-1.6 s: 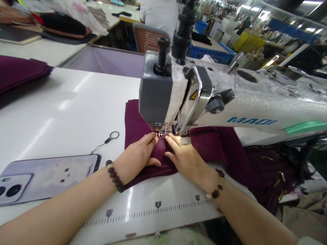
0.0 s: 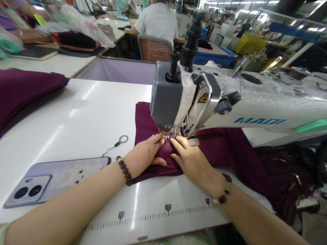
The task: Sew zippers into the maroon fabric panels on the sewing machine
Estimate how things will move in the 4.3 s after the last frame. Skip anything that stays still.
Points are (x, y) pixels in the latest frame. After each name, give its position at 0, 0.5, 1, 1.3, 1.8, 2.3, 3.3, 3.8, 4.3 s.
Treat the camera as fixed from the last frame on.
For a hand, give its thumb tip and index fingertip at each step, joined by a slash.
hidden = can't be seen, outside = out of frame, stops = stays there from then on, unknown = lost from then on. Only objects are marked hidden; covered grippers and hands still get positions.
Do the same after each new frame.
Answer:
maroon fabric panel with zipper: (202, 146) (201, 146) (202, 146) (201, 146) (202, 146) (202, 145) (202, 145) (208, 144) (193, 182)
right hand: (174, 153)/(170, 140) (173, 153)/(170, 140) (173, 153)/(171, 138) (173, 153)/(171, 138) (173, 153)/(171, 138) (173, 151)/(171, 137) (173, 150)/(170, 137) (172, 151)/(173, 136) (186, 158)/(178, 150)

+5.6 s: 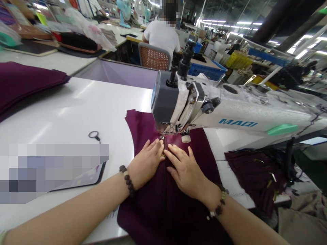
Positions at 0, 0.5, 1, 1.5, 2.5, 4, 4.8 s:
maroon fabric panel with zipper: (168, 178) (169, 183) (173, 196) (187, 171) (186, 176) (171, 203) (172, 181)
left hand: (161, 157)/(165, 147) (155, 177)/(158, 168) (121, 228)/(150, 215) (146, 222)/(157, 211) (166, 230)/(168, 215) outside/(160, 189) (167, 198)/(166, 166)
right hand: (171, 167)/(163, 152) (173, 157)/(166, 162) outside/(168, 225) (193, 234)/(185, 204) outside/(184, 216) (186, 235)/(174, 220) (186, 234)/(171, 221)

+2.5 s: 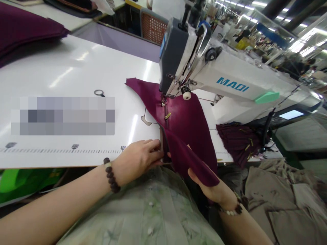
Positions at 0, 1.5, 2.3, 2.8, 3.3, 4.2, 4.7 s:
maroon fabric panel with zipper: (181, 129) (167, 150) (169, 137) (168, 135) (167, 133) stops
left hand: (163, 163)/(164, 157) (141, 185)/(159, 141) (164, 149)/(164, 126) (164, 149)/(164, 126) (162, 149)/(164, 126) (163, 140)/(164, 119) (162, 134)/(164, 114)
right hand: (186, 172)/(178, 155) (177, 169)/(169, 160) (177, 169)/(167, 160) (173, 128)/(165, 120) (172, 129)/(164, 119) (171, 123)/(164, 114) (170, 117)/(164, 109)

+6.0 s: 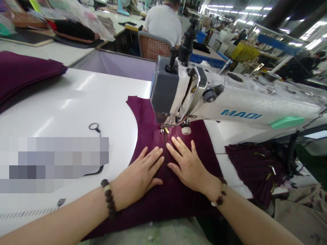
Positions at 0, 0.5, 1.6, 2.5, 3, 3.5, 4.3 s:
maroon fabric panel with zipper: (166, 167) (165, 165) (166, 160) (165, 145) (166, 145) (166, 144) (166, 141)
left hand: (161, 180)/(164, 159) (161, 167)/(165, 148) (163, 175)/(165, 155) (162, 163)/(164, 147) (161, 167)/(164, 151) (161, 166)/(166, 150) (162, 163)/(166, 147)
right hand: (170, 162)/(167, 145) (169, 153)/(166, 137) (169, 157)/(166, 141) (169, 144)/(165, 131) (169, 143)/(166, 131) (168, 143)/(166, 131) (169, 141)/(166, 132)

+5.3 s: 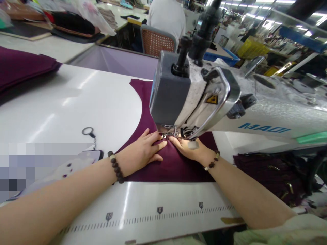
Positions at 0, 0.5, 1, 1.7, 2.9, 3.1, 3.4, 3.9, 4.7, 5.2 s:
maroon fabric panel with zipper: (170, 143) (169, 141) (169, 141) (169, 141) (177, 161) (179, 160) (178, 164) (176, 167) stops
left hand: (164, 158)/(167, 144) (163, 155)/(167, 144) (162, 154)/(166, 143) (163, 153)/(167, 143) (149, 162)/(156, 136) (159, 160)/(159, 139) (165, 167)/(164, 143) (167, 169)/(161, 143) (166, 169)/(166, 144) (166, 169)/(161, 144)
right hand: (173, 140)/(169, 140) (172, 138)/(168, 139) (172, 137)/(169, 139) (172, 137)/(170, 138) (182, 190)/(185, 163) (182, 184)/(183, 165) (173, 154)/(169, 139) stops

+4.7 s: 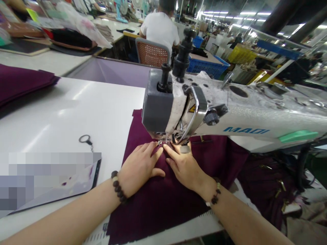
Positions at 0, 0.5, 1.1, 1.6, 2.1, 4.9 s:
maroon fabric panel with zipper: (171, 174) (171, 173) (171, 172) (172, 169) (172, 169) (123, 81)
left hand: (163, 175)/(162, 150) (163, 175)/(158, 150) (163, 172)/(158, 148) (163, 169)/(157, 147) (163, 168)/(158, 146) (114, 102)/(117, 88)

